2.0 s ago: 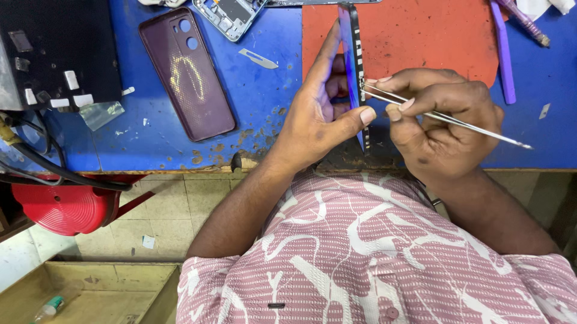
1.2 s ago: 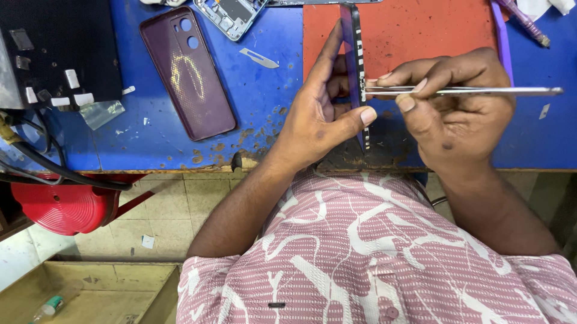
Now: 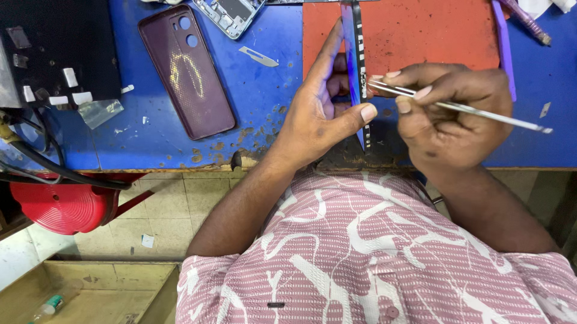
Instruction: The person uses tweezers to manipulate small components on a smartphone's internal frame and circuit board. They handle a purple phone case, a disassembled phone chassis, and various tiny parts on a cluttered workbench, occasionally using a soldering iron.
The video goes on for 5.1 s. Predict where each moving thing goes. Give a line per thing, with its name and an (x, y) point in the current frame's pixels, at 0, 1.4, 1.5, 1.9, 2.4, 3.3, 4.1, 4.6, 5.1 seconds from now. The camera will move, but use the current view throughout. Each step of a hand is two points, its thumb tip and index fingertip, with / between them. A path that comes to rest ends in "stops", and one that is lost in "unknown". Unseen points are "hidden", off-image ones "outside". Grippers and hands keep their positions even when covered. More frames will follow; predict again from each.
smartphone with exposed battery: (356, 75) (358, 75) (358, 74) (359, 75) (358, 75) (358, 76) (349, 71) (307, 61) (320, 47)
metal tweezers: (460, 107) (454, 107) (455, 107) (456, 107) (455, 106) (457, 105) (480, 104) (389, 118) (397, 97)
left hand: (372, 112)/(335, 28) (372, 111)/(338, 25) (371, 111)/(338, 25) (374, 112)/(337, 24) (374, 112)/(335, 22) (372, 111)/(334, 22) (366, 107)/(325, 19) (320, 75)/(273, 19) (286, 78)/(274, 27)
right hand: (402, 92)/(424, 89) (401, 94)/(424, 91) (400, 92)/(424, 89) (403, 93)/(421, 92) (401, 93)/(423, 90) (405, 93)/(431, 88) (423, 94)/(436, 82) (346, 124)/(356, 79) (357, 92)/(369, 63)

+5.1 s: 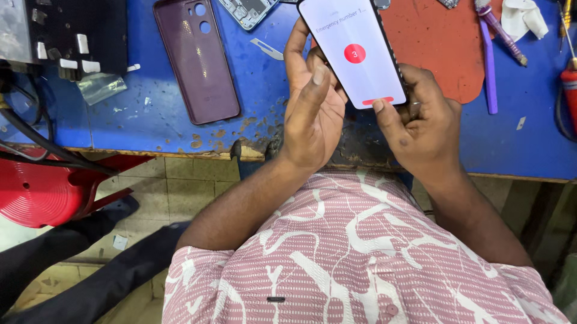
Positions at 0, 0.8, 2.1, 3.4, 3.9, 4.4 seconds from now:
smartphone with exposed battery: (351, 50) (359, 48) (334, 75) (320, 81) (393, 75) (442, 4)
metal tweezers: (415, 106) (421, 108) (392, 140) (420, 126) (444, 115) (466, 26)
light blue phone mid-frame: (248, 9) (248, 9) (248, 9) (248, 9) (248, 9) outside
left hand: (320, 74)/(307, 24) (320, 80)/(309, 27) (308, 51)/(307, 32) (328, 113)/(293, 22) (311, 85)/(289, 20) (261, 22)/outside
right hand: (377, 98)/(392, 71) (380, 103)/(395, 74) (370, 123)/(378, 91) (374, 132)/(395, 80) (392, 118)/(421, 78) (426, 51)/(471, 12)

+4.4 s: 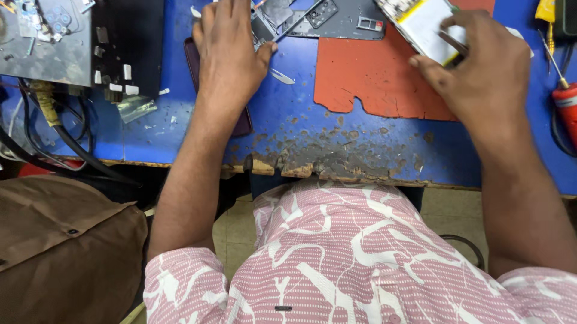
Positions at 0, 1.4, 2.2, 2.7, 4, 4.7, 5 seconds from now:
smartphone with exposed battery: (426, 24) (406, 25) stops
metal tweezers: (453, 41) (458, 99) (509, 134) (499, 103) (458, 85) (473, 78) (475, 79)
light blue phone mid-frame: (275, 20) (251, 17) (371, 99) (385, 101) (383, 90) (373, 100) (373, 100)
left hand: (273, 48)/outside (247, 35)/(228, 17) (326, 110)/(321, 105) (348, 126)/(343, 110) (373, 128)/(362, 68) (368, 122)/(357, 63) (354, 127)/(352, 69)
right hand: (420, 65)/(455, 30) (438, 88)/(445, 72) (556, 104)/(496, 130) (481, 98)/(488, 102) (435, 84)/(436, 83) (466, 86)/(475, 82) (463, 86)/(473, 82)

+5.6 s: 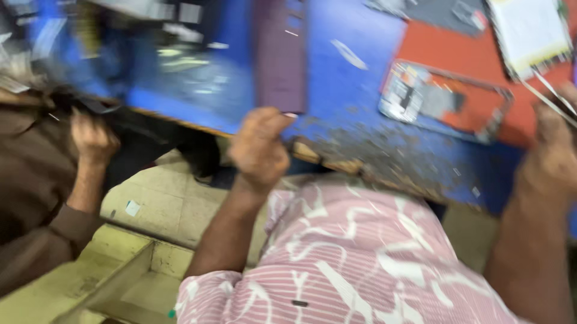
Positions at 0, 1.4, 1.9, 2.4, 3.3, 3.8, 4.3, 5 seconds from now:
metal tweezers: (552, 97) (348, 125) (324, 144) stops
left hand: (272, 129)/(286, 112) (266, 133)/(257, 124) (140, 54)/(115, 39) unknown
right hand: (548, 116)/(558, 109) (341, 128)/(332, 119) (333, 140)/(317, 135) (331, 141)/(319, 135) (329, 142)/(321, 135) (329, 142)/(321, 135) (328, 141)/(321, 134) (325, 145)/(319, 134)

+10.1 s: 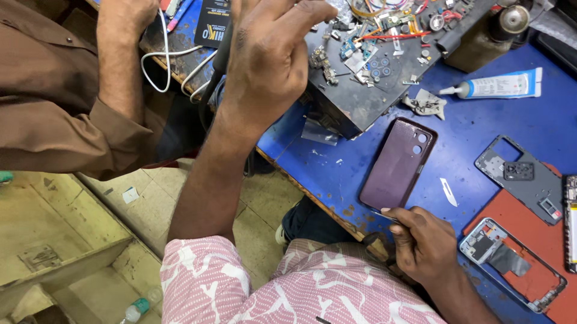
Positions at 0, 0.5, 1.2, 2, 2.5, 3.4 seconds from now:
metal tweezers: (386, 217) (455, 186) (393, 29) (392, 21) (416, 9) (396, 18)
thin brown tape ring: (366, 6) (366, 6) outside (353, 39) stops
left hand: (291, 33)/(324, 17) (318, 26)/(344, 12) (307, 23)/(336, 1) (324, 42)/(343, 20) (328, 26)/(356, 11) (303, 49)/(325, 49)
right hand: (389, 218)/(390, 208) (455, 183)/(454, 174) (411, 50)/(389, 19) (405, 42)/(390, 14) (414, 36)/(412, 3) (398, 38)/(386, 10)

